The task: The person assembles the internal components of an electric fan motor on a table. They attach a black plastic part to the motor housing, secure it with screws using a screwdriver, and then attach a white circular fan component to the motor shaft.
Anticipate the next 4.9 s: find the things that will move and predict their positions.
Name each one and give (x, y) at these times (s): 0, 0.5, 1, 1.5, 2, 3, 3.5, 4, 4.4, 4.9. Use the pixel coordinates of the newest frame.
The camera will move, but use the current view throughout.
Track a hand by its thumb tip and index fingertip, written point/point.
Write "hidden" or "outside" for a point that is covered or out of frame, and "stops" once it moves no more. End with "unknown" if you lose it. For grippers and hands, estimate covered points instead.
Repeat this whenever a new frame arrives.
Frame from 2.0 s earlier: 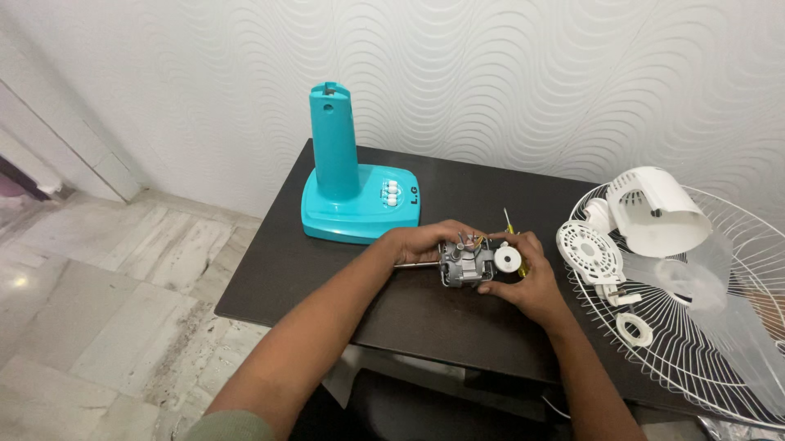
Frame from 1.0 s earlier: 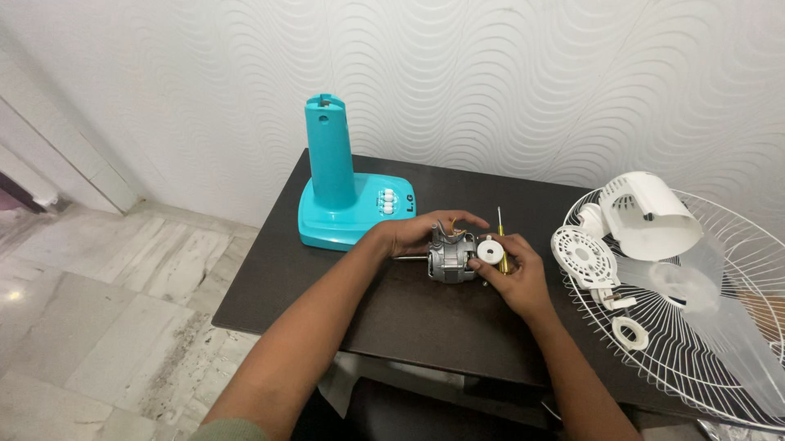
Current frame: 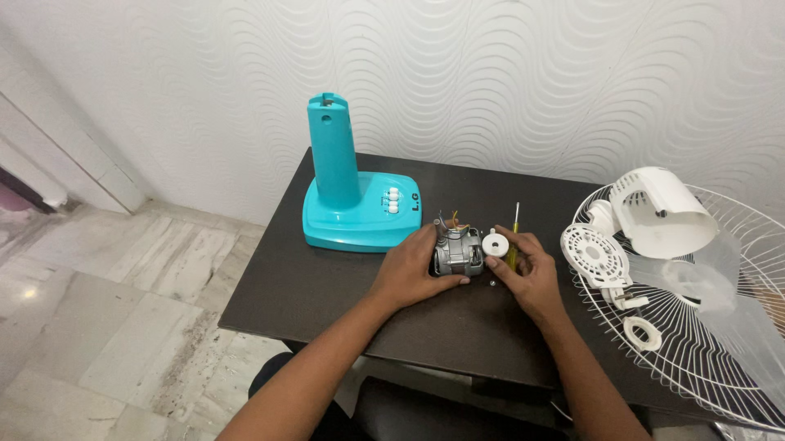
yellow-handled screwdriver: (514, 239) (513, 268) (529, 266) (539, 262) (536, 258) (523, 216) (509, 227) (501, 226) (507, 223) (491, 220)
small metal screw: (493, 283) (488, 282) (503, 279) (509, 274) (510, 263) (497, 230) (486, 239) stops
right hand: (492, 257)/(495, 230) (490, 289)/(494, 275) (505, 285)/(507, 278) (512, 281)/(514, 273) (515, 275)/(515, 261) (507, 239)/(503, 227) (503, 247)/(492, 233) (496, 248)/(486, 235) stops

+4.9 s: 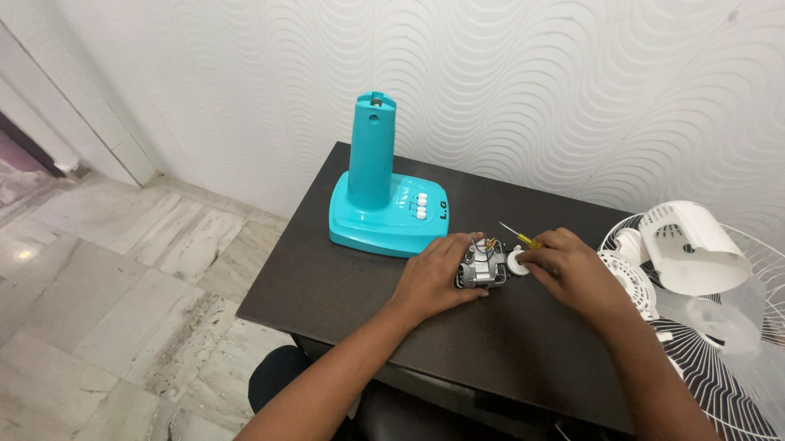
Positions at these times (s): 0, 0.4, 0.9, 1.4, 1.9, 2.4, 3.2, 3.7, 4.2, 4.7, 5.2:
yellow-handled screwdriver: (526, 240) (525, 239) (541, 231) (544, 234) (540, 246) (545, 254) (532, 233) (530, 235) (553, 237) (573, 257) (545, 244)
right hand: (529, 269)/(521, 258) (528, 268)/(517, 254) (529, 259)/(522, 248) (526, 262)/(522, 252) (527, 268)/(525, 254) (531, 274)/(527, 258) (529, 268)/(526, 258) (533, 267)/(524, 256) (555, 261)/(543, 220) (562, 262)/(568, 244) (543, 248)/(542, 232)

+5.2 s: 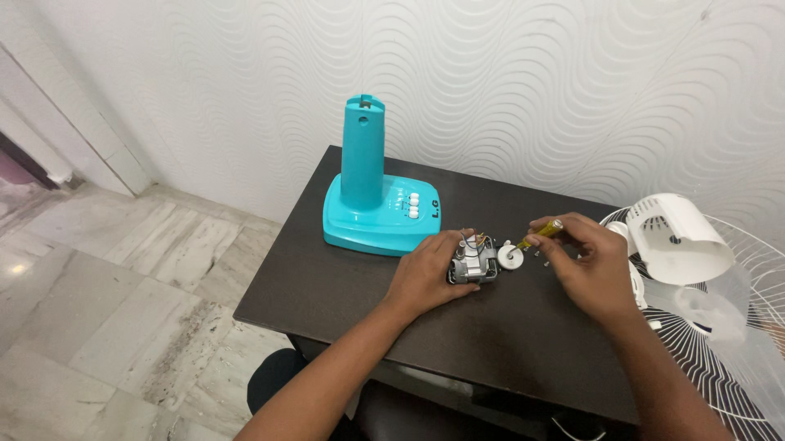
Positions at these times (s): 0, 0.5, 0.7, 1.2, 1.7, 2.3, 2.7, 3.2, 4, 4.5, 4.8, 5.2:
yellow-handled screwdriver: (536, 238) (537, 235) (536, 234) (546, 236) (525, 235) (526, 232) (528, 231) (531, 233) (521, 237) stops
right hand: (533, 241)/(533, 226) (531, 241)/(533, 227) (523, 243)/(534, 229) (523, 233)/(531, 223) (515, 244)/(525, 232) (525, 242)/(519, 231) (512, 239)/(536, 219) (538, 230)/(539, 198) (522, 226)/(523, 210) stops

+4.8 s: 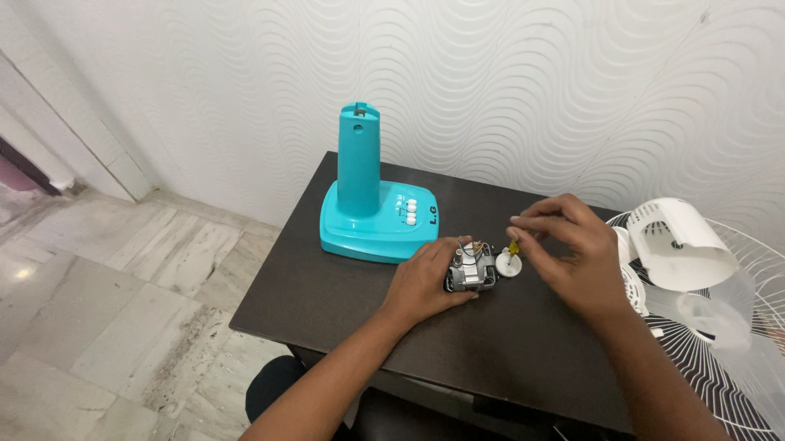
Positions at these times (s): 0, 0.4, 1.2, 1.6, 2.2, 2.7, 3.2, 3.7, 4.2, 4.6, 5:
yellow-handled screwdriver: (515, 244) (515, 246) (515, 246) (515, 247) (516, 247) (510, 247) (516, 246) (529, 239) (541, 296) (534, 308) (534, 311)
small metal screw: (509, 263) (508, 264) (508, 263) (509, 264) (508, 264) (509, 265) (510, 265) (510, 265) (516, 280) (513, 294) (516, 295)
left hand: (472, 297)/(466, 241) (472, 298)/(467, 239) (474, 298)/(468, 239) (473, 298)/(468, 241) (473, 299)/(467, 241) (472, 299)/(466, 240) (473, 298)/(467, 241) (472, 298)/(468, 243) (470, 304)/(478, 251) (469, 286)/(488, 265) (475, 287)/(491, 269)
right hand: (513, 235)/(514, 218) (514, 235)/(517, 219) (509, 237)/(519, 224) (510, 240)/(513, 220) (515, 241)/(518, 224) (512, 257)/(500, 240) (510, 254)/(518, 243) (510, 250)/(523, 222) (545, 312)/(542, 290) (535, 325)/(536, 306) (533, 321)/(537, 309)

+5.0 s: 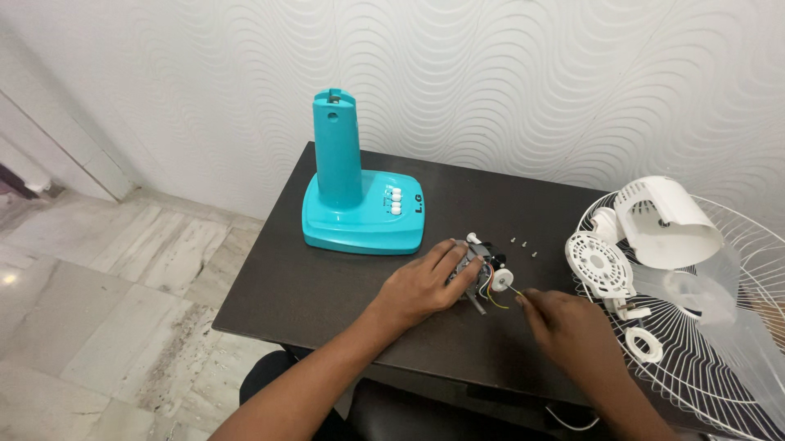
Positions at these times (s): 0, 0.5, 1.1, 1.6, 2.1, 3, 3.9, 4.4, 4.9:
metal fan motor with white disc: (467, 268) (466, 268) (466, 267) (481, 285) (481, 289) (455, 268) stops
yellow-handled screwdriver: (521, 295) (522, 297) (531, 288) (530, 251) (532, 256) (534, 268) (530, 268) (523, 276) (522, 273)
small metal screw: (503, 281) (500, 279) (501, 276) (517, 304) (517, 309) (491, 274) hidden hidden hidden
left hand: (461, 274)/(475, 256) (463, 274)/(476, 255) (451, 271)/(470, 250) (468, 289)/(489, 275) (472, 290)/(491, 274) (465, 298)/(460, 240) (451, 261)/(444, 246) (451, 269)/(442, 246) (450, 273)/(444, 245)
right hand: (520, 305)/(524, 294) (519, 295)/(525, 293) (536, 291)/(527, 294) (535, 245)/(518, 238) (523, 256)/(510, 246) (516, 274)/(510, 261) (496, 299)/(509, 241) (495, 313)/(493, 252) (497, 310)/(494, 253)

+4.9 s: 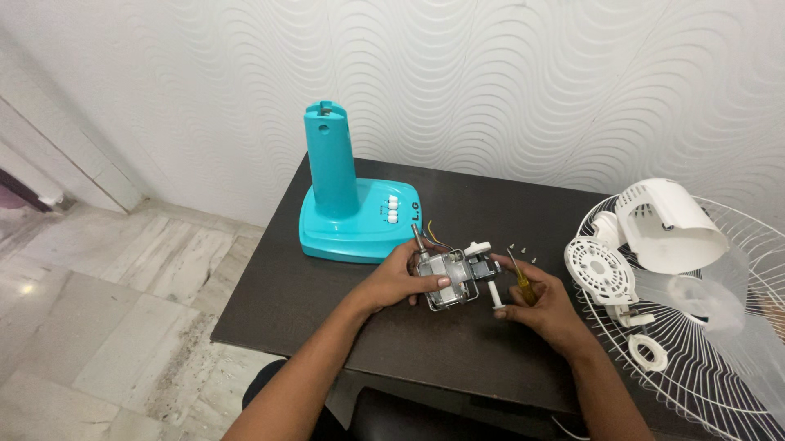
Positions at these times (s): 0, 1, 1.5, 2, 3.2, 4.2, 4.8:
metal fan motor with white disc: (450, 278) (458, 280) (461, 277) (463, 279) (466, 279) (453, 269) (453, 275)
yellow-handled screwdriver: (522, 281) (528, 274) (555, 283) (544, 285) (524, 289) (516, 272) (515, 286)
small metal screw: hidden (496, 272) (500, 272) (502, 275) (502, 282) (489, 252) (483, 249)
left hand: (448, 282)/(443, 253) (461, 307)/(456, 250) (461, 303)/(461, 251) (463, 305)/(465, 254) (460, 306)/(476, 262) (464, 294)/(440, 252) (454, 294)/(446, 249)
right hand: (497, 318)/(495, 260) (537, 285)/(524, 268) (542, 288)/(545, 274) (529, 292)/(532, 277) (521, 296)/(523, 287) (499, 296)/(505, 277) (491, 296)/(502, 277)

